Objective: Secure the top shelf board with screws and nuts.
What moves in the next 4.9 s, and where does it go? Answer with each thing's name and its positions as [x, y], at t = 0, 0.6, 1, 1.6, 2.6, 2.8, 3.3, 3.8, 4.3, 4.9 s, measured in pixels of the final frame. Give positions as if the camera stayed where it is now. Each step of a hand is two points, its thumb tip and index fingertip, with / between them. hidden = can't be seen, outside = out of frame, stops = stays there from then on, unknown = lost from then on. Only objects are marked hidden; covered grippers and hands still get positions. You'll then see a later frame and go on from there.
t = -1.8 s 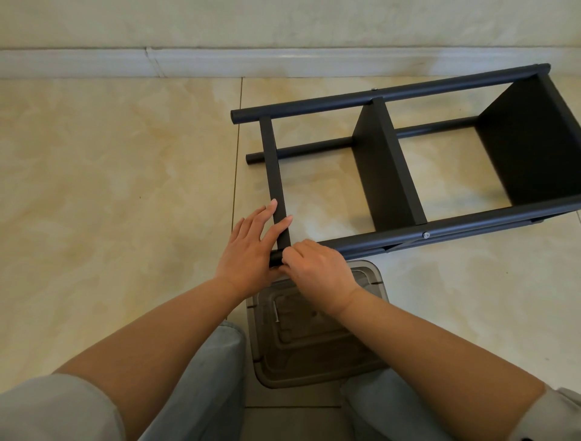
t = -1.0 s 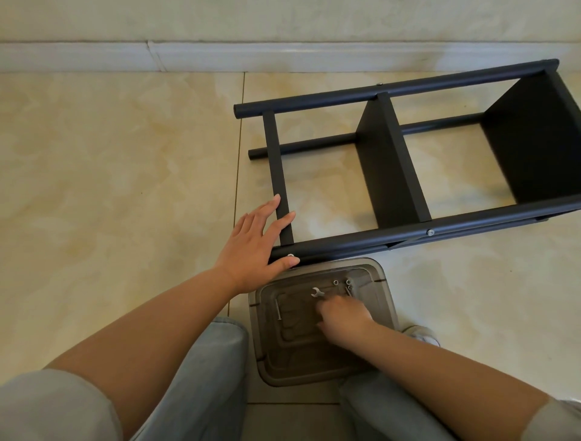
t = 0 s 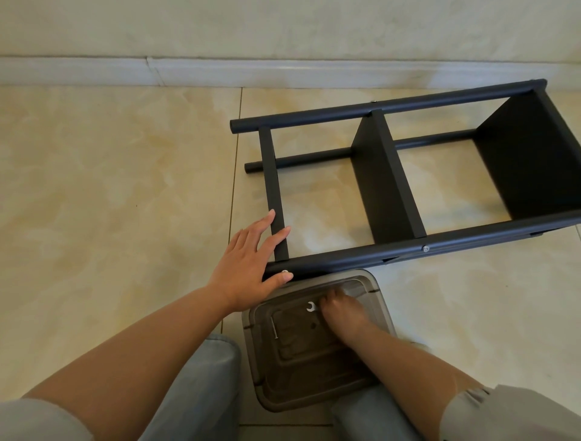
black three-tier shelf rack: [389, 177] [389, 177] [388, 178] [386, 176] [378, 190] stops
left hand: [293, 271]/[289, 223] [293, 270]/[289, 223] [293, 271]/[289, 222] [294, 270]/[289, 222] [268, 275]/[266, 233] stops
right hand: [331, 309]/[323, 297] [325, 318]/[320, 314] [304, 327]/[298, 322] [296, 224]/[293, 219] [271, 257]/[264, 255] [264, 257]/[262, 261] [264, 261]/[264, 270] [265, 261]/[270, 266] [262, 263]/[262, 267] [264, 262]/[265, 268]

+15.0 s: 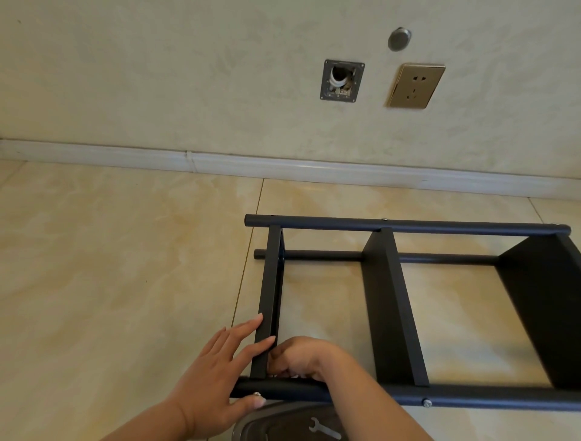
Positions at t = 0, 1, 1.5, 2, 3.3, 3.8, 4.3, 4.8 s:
black three-tier shelf rack: [395, 303] [397, 304] [398, 304] [400, 297] [422, 273] [424, 271] [430, 267] [446, 280]
left hand: [271, 397]/[277, 336] [271, 397]/[280, 335] [280, 323]/[260, 273] [279, 275]/[270, 280] [288, 223]/[260, 177] [285, 237]/[272, 190] [285, 257]/[288, 205] [304, 279]/[296, 221]
right hand: [266, 366]/[262, 371] [266, 362]/[265, 371] [314, 298]/[312, 294] [391, 273]/[399, 269] [406, 276]/[423, 269] [406, 296]/[422, 287] [413, 302]/[428, 294] [341, 398]/[347, 400]

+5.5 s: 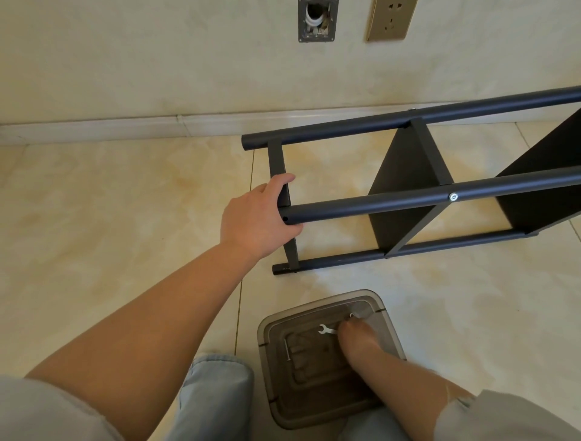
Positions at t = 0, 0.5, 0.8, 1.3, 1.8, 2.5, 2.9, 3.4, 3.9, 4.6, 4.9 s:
long silver screw: hidden [337, 342] [328, 296] [305, 244] hidden hidden hidden hidden hidden hidden hidden
left hand: [303, 212]/[291, 167] [307, 217]/[294, 167] [305, 224]/[294, 164] [300, 227]/[292, 167] [293, 227]/[291, 167] [288, 221]/[281, 166] [291, 222]/[282, 166] [291, 221]/[282, 166] [292, 223]/[283, 168] stops
right hand: [352, 334]/[348, 332] [344, 346]/[341, 339] [324, 299]/[315, 306] [296, 256]/[283, 248] [294, 230]/[279, 228] [285, 223]/[285, 222] [289, 225]/[290, 226] [290, 234]/[291, 230] [296, 226]/[296, 229] [296, 222]/[294, 225] [291, 221]/[298, 227]

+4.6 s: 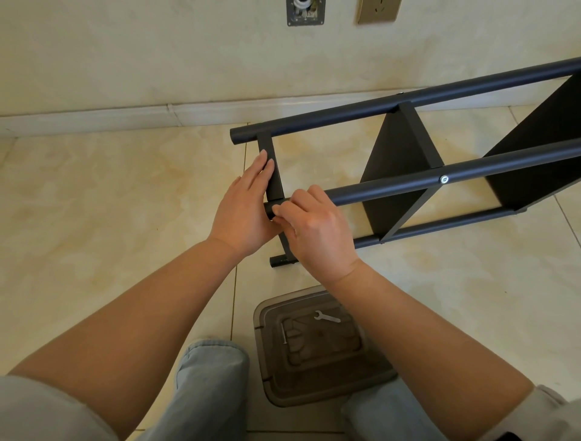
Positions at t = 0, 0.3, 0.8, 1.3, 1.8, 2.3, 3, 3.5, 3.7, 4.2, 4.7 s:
left hand: [285, 213]/[271, 155] [285, 211]/[270, 153] [287, 208]/[272, 152] [290, 200]/[277, 141] [289, 197]/[278, 139] [288, 196]/[279, 140] [292, 199]/[278, 141] [299, 182]/[292, 147] [297, 184]/[293, 147] [298, 185]/[293, 147] [302, 187]/[295, 148]
right hand: [284, 209]/[283, 212] [279, 208]/[286, 213] [281, 205]/[285, 209] [284, 195]/[284, 195] [283, 189]/[289, 194] [283, 190]/[291, 194] [279, 184]/[295, 195] [304, 273]/[303, 271] [321, 326]/[318, 321] [344, 308]/[341, 301] [348, 307]/[344, 306]

